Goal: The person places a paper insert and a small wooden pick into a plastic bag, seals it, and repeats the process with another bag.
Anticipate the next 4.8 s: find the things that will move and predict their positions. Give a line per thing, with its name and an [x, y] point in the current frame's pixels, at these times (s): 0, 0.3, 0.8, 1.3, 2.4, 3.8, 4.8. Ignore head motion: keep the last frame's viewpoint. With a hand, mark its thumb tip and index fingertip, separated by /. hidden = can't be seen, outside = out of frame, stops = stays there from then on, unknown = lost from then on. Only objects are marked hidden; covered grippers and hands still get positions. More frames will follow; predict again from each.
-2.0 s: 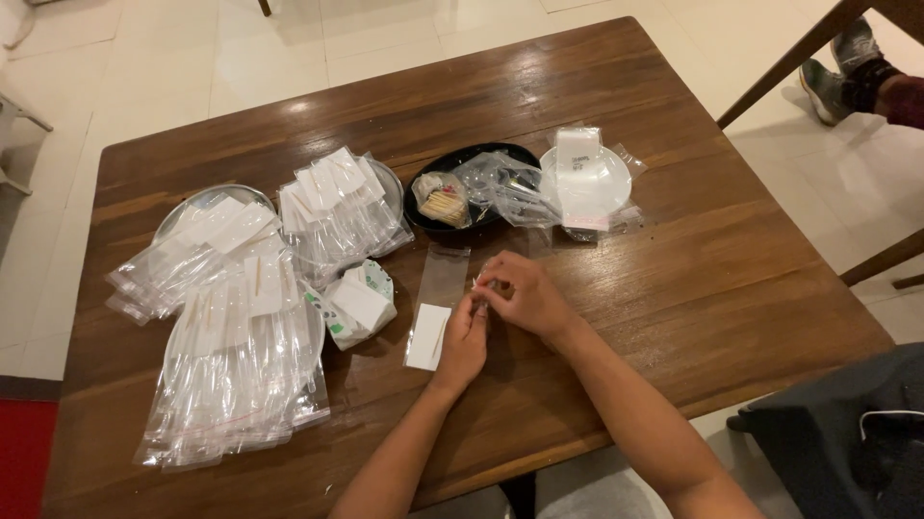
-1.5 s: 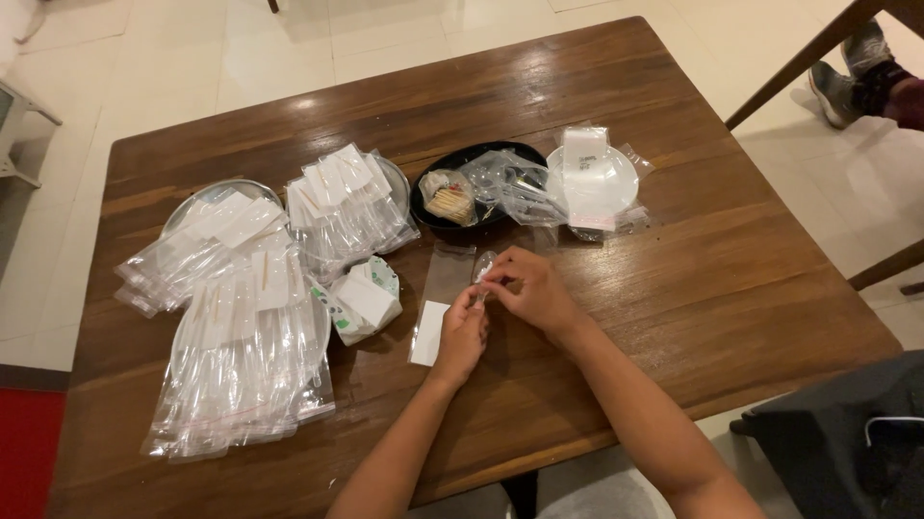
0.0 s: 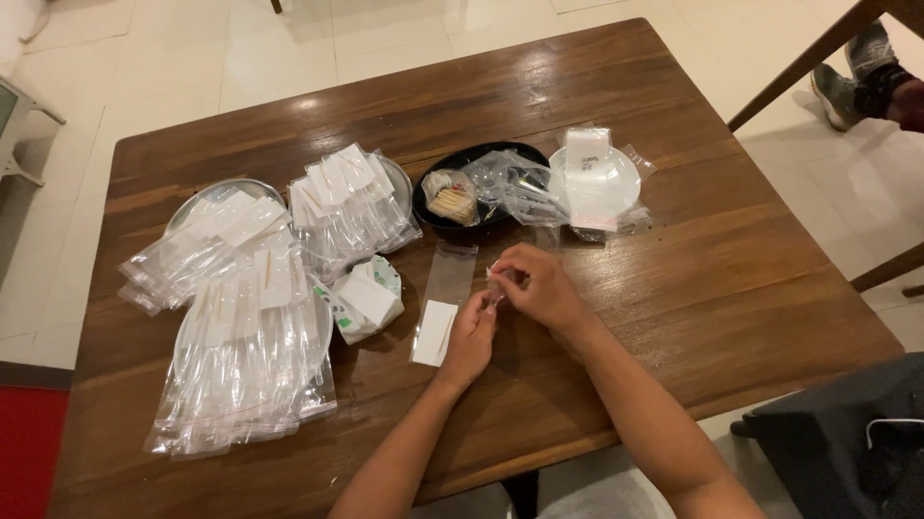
right hand: [489, 280]/[494, 277] [498, 264]/[503, 263] [492, 272]/[497, 272] [493, 273]/[499, 270] [490, 281]/[493, 279] [492, 287]/[491, 275] [499, 280]/[497, 275]

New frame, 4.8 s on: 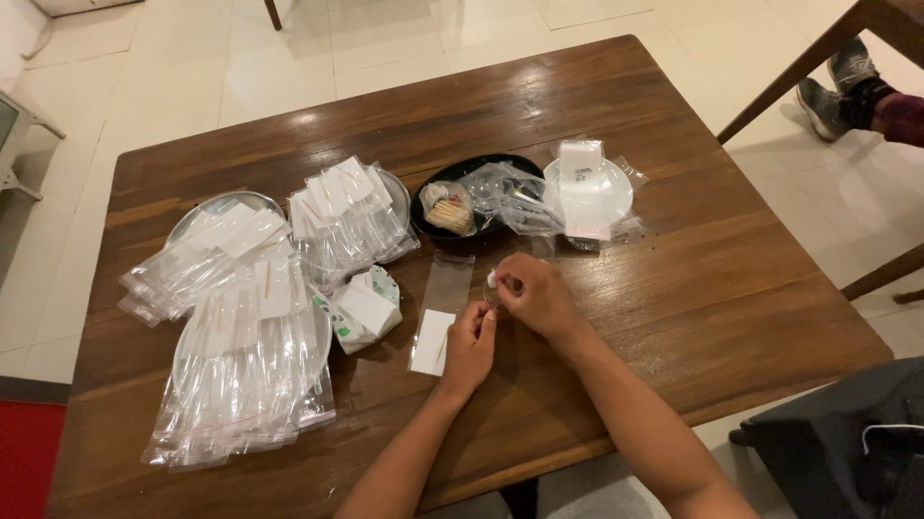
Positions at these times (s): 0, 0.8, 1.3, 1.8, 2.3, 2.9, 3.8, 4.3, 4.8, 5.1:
small crumpled white tissue: [492, 280] [480, 283] [478, 286] [481, 297] [490, 294] [485, 292] [489, 290] [494, 280] [485, 297] [481, 299]
right hand: [496, 288]/[494, 283] [582, 402]/[592, 339] [505, 344]/[512, 315] [480, 300]/[481, 288] [488, 290]/[490, 289] [488, 288]/[491, 288] [493, 289]/[496, 288] [496, 280]/[498, 278] [488, 295]/[491, 293] [485, 296]/[488, 294]

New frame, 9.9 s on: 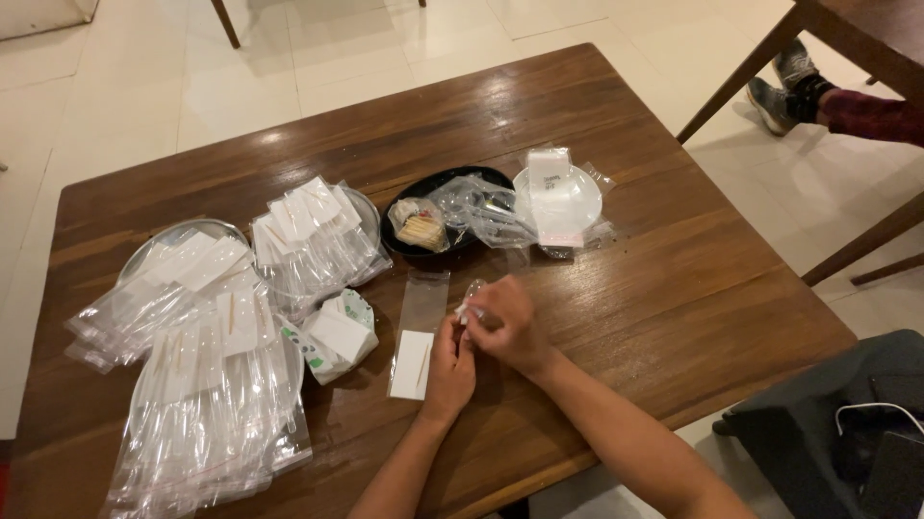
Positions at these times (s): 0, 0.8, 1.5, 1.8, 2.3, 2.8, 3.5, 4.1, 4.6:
small crumpled white tissue: [463, 311] [466, 305] [463, 315] [470, 303] [474, 291] [479, 292] [480, 288] [467, 302] [461, 311]
right hand: [467, 301]/[471, 296] [469, 299]/[471, 298] [469, 301]/[470, 301] [476, 296]/[474, 294] [477, 290]/[474, 284] [480, 290]/[476, 283] [475, 286]/[481, 275] [462, 304]/[469, 298] [457, 314]/[462, 313]

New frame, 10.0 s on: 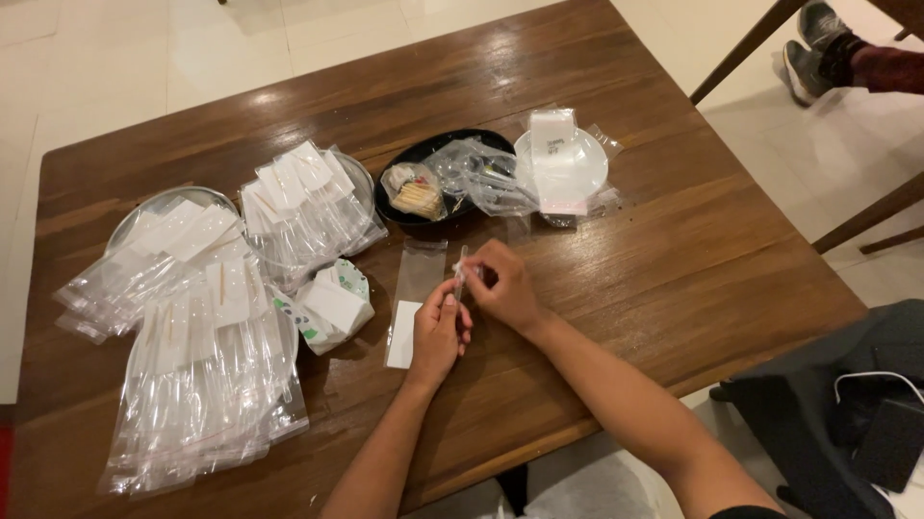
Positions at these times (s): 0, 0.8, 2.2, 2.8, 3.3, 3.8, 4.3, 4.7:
small crumpled white tissue: [461, 270] [455, 290] [485, 255] [472, 259] [469, 262] [454, 295] [472, 275] [474, 268]
left hand: [450, 296]/[462, 283] [450, 297]/[464, 283] [450, 296]/[460, 284] [460, 301]/[460, 286] [465, 306]/[463, 271] [466, 318]/[451, 269] [472, 324]/[464, 274] [473, 325]/[465, 275]
right hand: [462, 274]/[463, 270] [456, 289]/[459, 280] [484, 252]/[483, 246] [470, 255]/[473, 249] [465, 262]/[468, 259] [454, 293]/[453, 289] [471, 276]/[471, 272] [473, 272]/[474, 268]

